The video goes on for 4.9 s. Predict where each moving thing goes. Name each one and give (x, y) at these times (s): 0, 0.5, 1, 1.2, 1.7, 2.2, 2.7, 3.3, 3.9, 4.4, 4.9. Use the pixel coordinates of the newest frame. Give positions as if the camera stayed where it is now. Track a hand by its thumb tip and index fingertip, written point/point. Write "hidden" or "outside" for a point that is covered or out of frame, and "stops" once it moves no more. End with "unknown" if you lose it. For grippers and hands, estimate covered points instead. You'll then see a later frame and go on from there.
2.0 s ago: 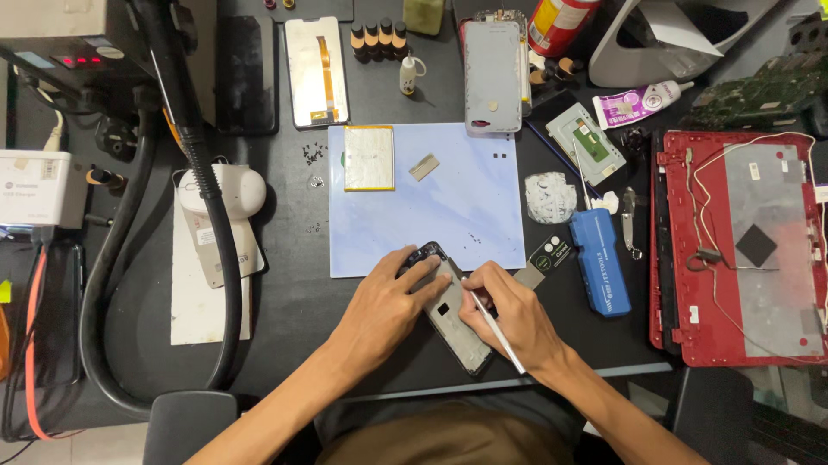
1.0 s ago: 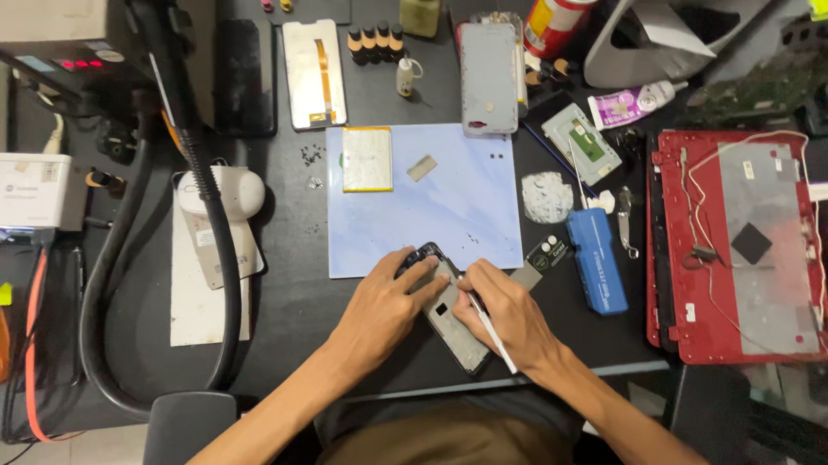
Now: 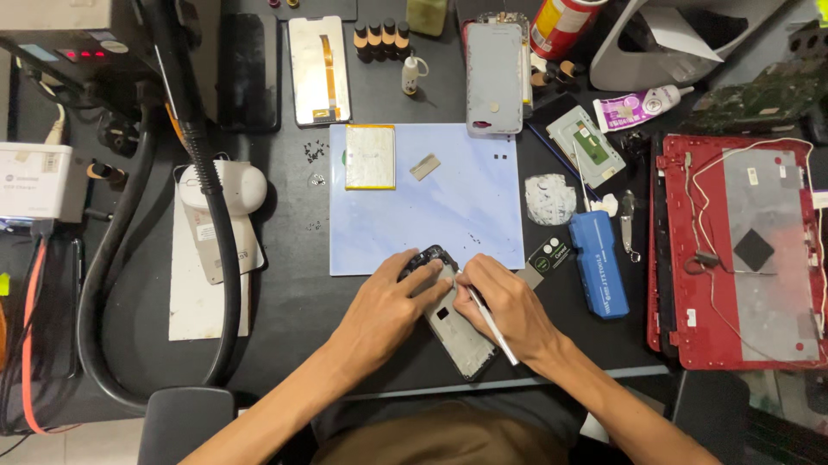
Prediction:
gray and black phone frame: (450, 314) (448, 316) (450, 314) (451, 316) (450, 315) (451, 315) (452, 314) (475, 392) (463, 367) (467, 371) (468, 376)
silver craft knife: (485, 315) (489, 327) (485, 316) (484, 315) (490, 321) (494, 314) (493, 308) (546, 293) (527, 307) (506, 303) (517, 298)
left hand: (413, 307)/(444, 278) (415, 308)/(445, 281) (413, 307)/(444, 279) (415, 306)/(445, 280) (415, 308)/(447, 281) (413, 306)/(446, 280) (414, 306)/(448, 280) (455, 360)/(473, 353) (446, 347)/(476, 327) (442, 339)/(472, 319) (445, 340)/(473, 329)
right hand: (460, 291)/(468, 283) (461, 299)/(471, 291) (460, 292)/(468, 283) (459, 291)/(469, 282) (463, 295)/(474, 288) (464, 293)/(475, 284) (465, 291)/(467, 278) (511, 282)/(490, 288) (491, 300)/(491, 280) (482, 291)/(486, 271) (486, 299)/(492, 282)

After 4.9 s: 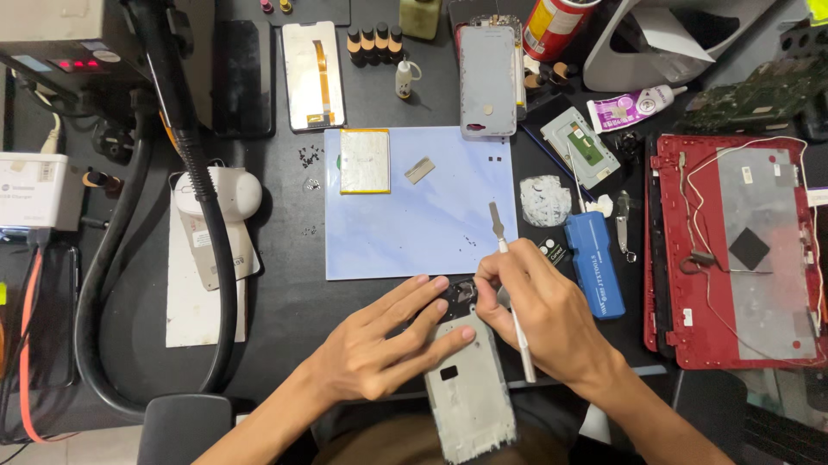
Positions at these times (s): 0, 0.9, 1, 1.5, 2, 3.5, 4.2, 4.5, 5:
gray and black phone frame: (466, 373) (464, 397) (464, 397) (448, 356) (447, 355) (445, 356) (446, 364) (449, 377) (443, 375)
silver craft knife: (512, 294) (546, 283) (536, 277) (529, 287) (514, 295) (503, 293) (542, 261) (536, 273) (542, 292)
left hand: (442, 338)/(470, 326) (445, 350)/(469, 354) (449, 348)/(472, 355) (437, 331)/(462, 313) (437, 337)/(461, 311) (434, 335)/(461, 312) (431, 335)/(461, 322) stops
right hand: (482, 296)/(487, 279) (511, 266)/(519, 274) (500, 252)/(511, 263) (488, 289)/(488, 270) (485, 292)/(486, 276) (478, 297)/(488, 281) (506, 270)/(506, 272) (503, 259)/(514, 275) (497, 294)/(492, 276)

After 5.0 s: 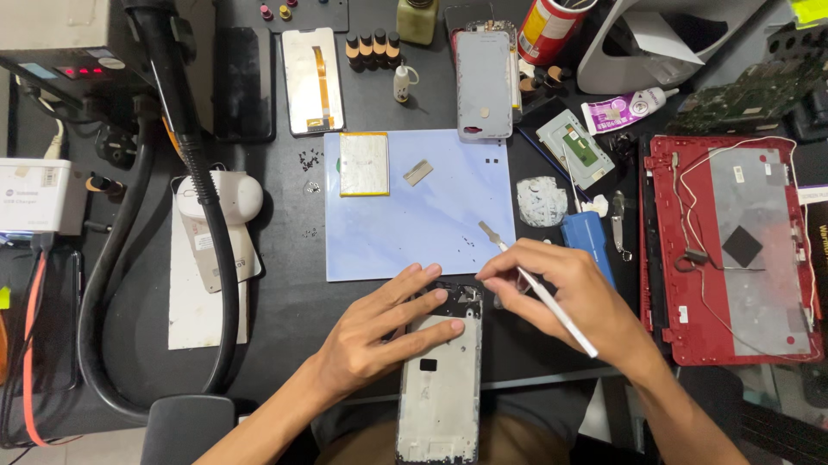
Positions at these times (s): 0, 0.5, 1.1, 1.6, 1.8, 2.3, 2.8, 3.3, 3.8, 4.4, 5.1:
gray and black phone frame: (441, 372) (449, 366) (445, 363) (439, 370) (433, 367) (433, 296) (399, 295) stops
silver craft knife: (538, 289) (505, 308) (497, 301) (539, 270) (533, 268) (541, 262) (519, 295) (495, 317) (485, 315) stops
left hand: (441, 335)/(459, 324) (444, 335)/(465, 319) (435, 332)/(458, 316) (437, 332)/(455, 321) (434, 330)/(454, 314) (369, 270)/(404, 225) (419, 322)/(422, 252) (431, 316)/(419, 258) (428, 319)/(423, 256) (423, 321)/(421, 256) (423, 324)/(423, 257)
right hand: (494, 292)/(489, 275) (483, 301)/(489, 286) (475, 303)/(482, 289) (510, 248)/(520, 271) (492, 252)/(515, 265) (494, 257)/(518, 257) (496, 266)/(489, 254) (468, 298)/(477, 282) (462, 298)/(473, 287) stops

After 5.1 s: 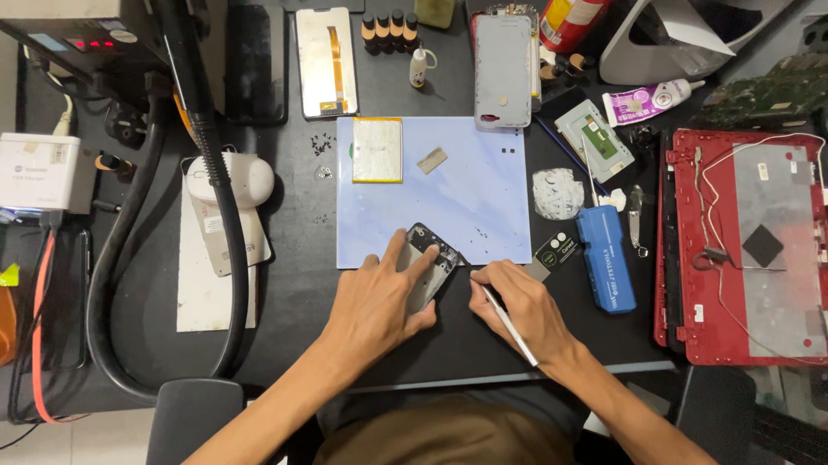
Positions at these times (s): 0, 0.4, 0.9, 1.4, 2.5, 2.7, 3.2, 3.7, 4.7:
silver craft knife: (497, 309) (502, 303) (496, 307) (499, 310) (508, 309) (502, 303) (495, 307) (541, 385) (501, 303)
right hand: (474, 291)/(482, 278) (479, 284)/(481, 272) (472, 289)/(480, 280) (476, 292)/(480, 280) (482, 287)/(492, 278) (482, 285)/(489, 276) (479, 292)/(482, 283) (505, 361)/(532, 355) (475, 287)/(482, 276)

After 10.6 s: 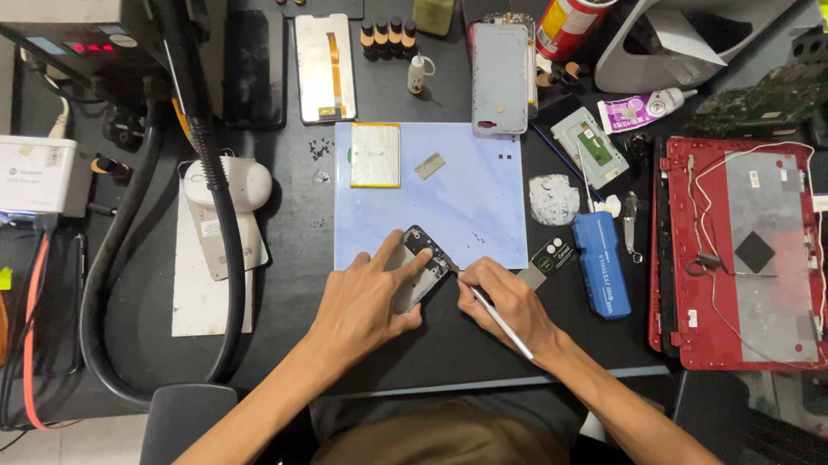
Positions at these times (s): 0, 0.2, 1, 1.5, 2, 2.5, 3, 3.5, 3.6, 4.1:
gray and black phone frame: (396, 288) (397, 289) (398, 288) (397, 287) (399, 290) (396, 291) (416, 291) stops
silver craft knife: (489, 307) (491, 312) (494, 314) (488, 309) (488, 309) (498, 304) (510, 280) (487, 280) (480, 279) (491, 272)
left hand: (414, 316)/(428, 251) (416, 318)/(430, 250) (417, 317)/(428, 253) (412, 314)/(427, 252) (413, 317)/(428, 255) (414, 318)/(428, 251) (425, 325)/(449, 260) (410, 309)/(447, 260) (412, 309)/(444, 258) (432, 328)/(452, 262)
right hand: (464, 290)/(471, 281) (463, 290)/(470, 281) (464, 290)/(472, 281) (461, 288)/(468, 279) (461, 286)/(467, 278) (466, 275)/(471, 264) (475, 266)/(473, 253) (463, 276)/(477, 266) (461, 272)/(473, 264) (469, 267)/(482, 261)

